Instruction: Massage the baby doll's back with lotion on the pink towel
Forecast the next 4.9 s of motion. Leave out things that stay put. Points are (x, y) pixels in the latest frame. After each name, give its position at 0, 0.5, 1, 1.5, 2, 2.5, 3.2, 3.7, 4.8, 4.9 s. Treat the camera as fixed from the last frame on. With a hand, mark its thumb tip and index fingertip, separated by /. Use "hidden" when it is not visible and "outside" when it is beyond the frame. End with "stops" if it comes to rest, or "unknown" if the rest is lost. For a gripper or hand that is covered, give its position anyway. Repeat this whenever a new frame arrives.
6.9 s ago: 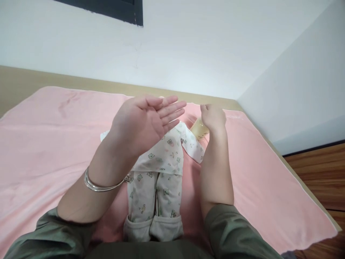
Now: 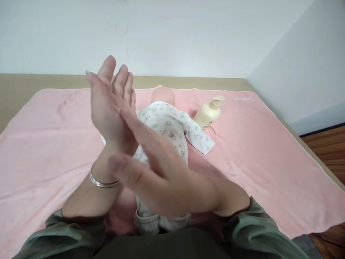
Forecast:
baby doll in white patterned pajamas: (164, 137) (160, 151) (161, 150) (160, 150) (159, 151) stops
left hand: (87, 73)/(113, 57) (149, 107)/(155, 105) (151, 111)/(156, 110) (146, 110)/(153, 111) (146, 111)/(154, 111) (148, 112)/(154, 111) (148, 112)/(154, 110) (157, 117)/(158, 108) (157, 115)/(157, 107) (162, 120)/(160, 109)
right hand: (105, 151)/(92, 97) (160, 114)/(154, 110) (159, 118)/(153, 109) (153, 133)/(148, 119) (153, 130)/(148, 116) (155, 129)/(153, 115) (154, 130)/(150, 117) (162, 118)/(163, 107) (162, 119)/(161, 107) (167, 114)/(166, 104)

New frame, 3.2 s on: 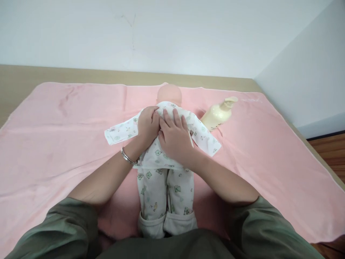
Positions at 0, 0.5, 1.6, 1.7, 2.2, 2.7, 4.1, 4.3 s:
left hand: (154, 111)/(160, 109) (164, 116)/(165, 107) (164, 114)/(163, 106) (169, 120)/(167, 108) (160, 112)/(161, 104) (165, 116)/(164, 108) (169, 118)/(167, 110) (168, 120)/(167, 108)
right hand: (161, 130)/(156, 116) (169, 118)/(169, 106) (169, 119)/(167, 106) (174, 114)/(173, 103) (166, 125)/(164, 112) (170, 120)/(173, 111) (174, 113)/(174, 107) (173, 113)/(174, 105)

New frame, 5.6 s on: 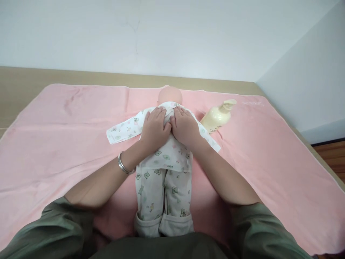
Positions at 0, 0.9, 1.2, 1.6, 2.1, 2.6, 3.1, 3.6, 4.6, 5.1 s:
left hand: (168, 121)/(166, 110) (168, 121)/(169, 117) (162, 115)/(164, 111) (170, 123)/(167, 112) (165, 118)/(163, 112) (165, 116)/(164, 107) stops
right hand: (173, 115)/(174, 108) (171, 115)/(176, 105) (167, 123)/(171, 112) (173, 113)/(174, 107) (171, 116)/(170, 115) (170, 122)/(173, 114) (171, 117)/(174, 106) (171, 117)/(174, 106) (171, 118)/(174, 105) (169, 119)/(174, 108)

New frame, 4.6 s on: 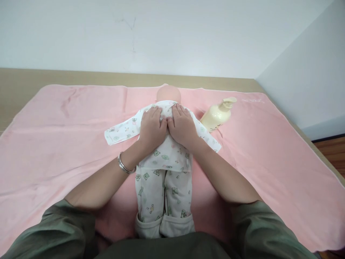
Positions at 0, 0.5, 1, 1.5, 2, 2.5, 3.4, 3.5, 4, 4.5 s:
left hand: (163, 117)/(162, 108) (162, 117)/(162, 108) (168, 123)/(168, 115) (162, 115)/(163, 111) (164, 120)/(164, 113) (164, 123)/(163, 129) (164, 116)/(161, 108) stops
right hand: (170, 117)/(173, 104) (168, 119)/(172, 107) (170, 114)/(174, 105) (169, 120)/(171, 118) (172, 118)/(172, 123) (170, 116)/(171, 115) (168, 119)/(169, 107) stops

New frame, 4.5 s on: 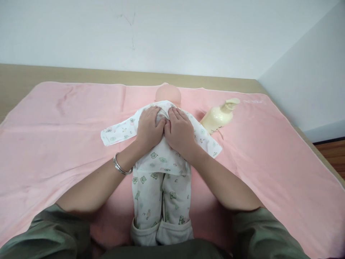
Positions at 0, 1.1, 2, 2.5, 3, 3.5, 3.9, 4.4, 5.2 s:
left hand: (162, 117)/(161, 108) (162, 117)/(162, 108) (163, 117)/(161, 108) (162, 117)/(161, 108) (162, 118)/(161, 111) (162, 119)/(159, 108) (168, 123)/(164, 111) (161, 113)/(160, 107) (159, 114)/(159, 106)

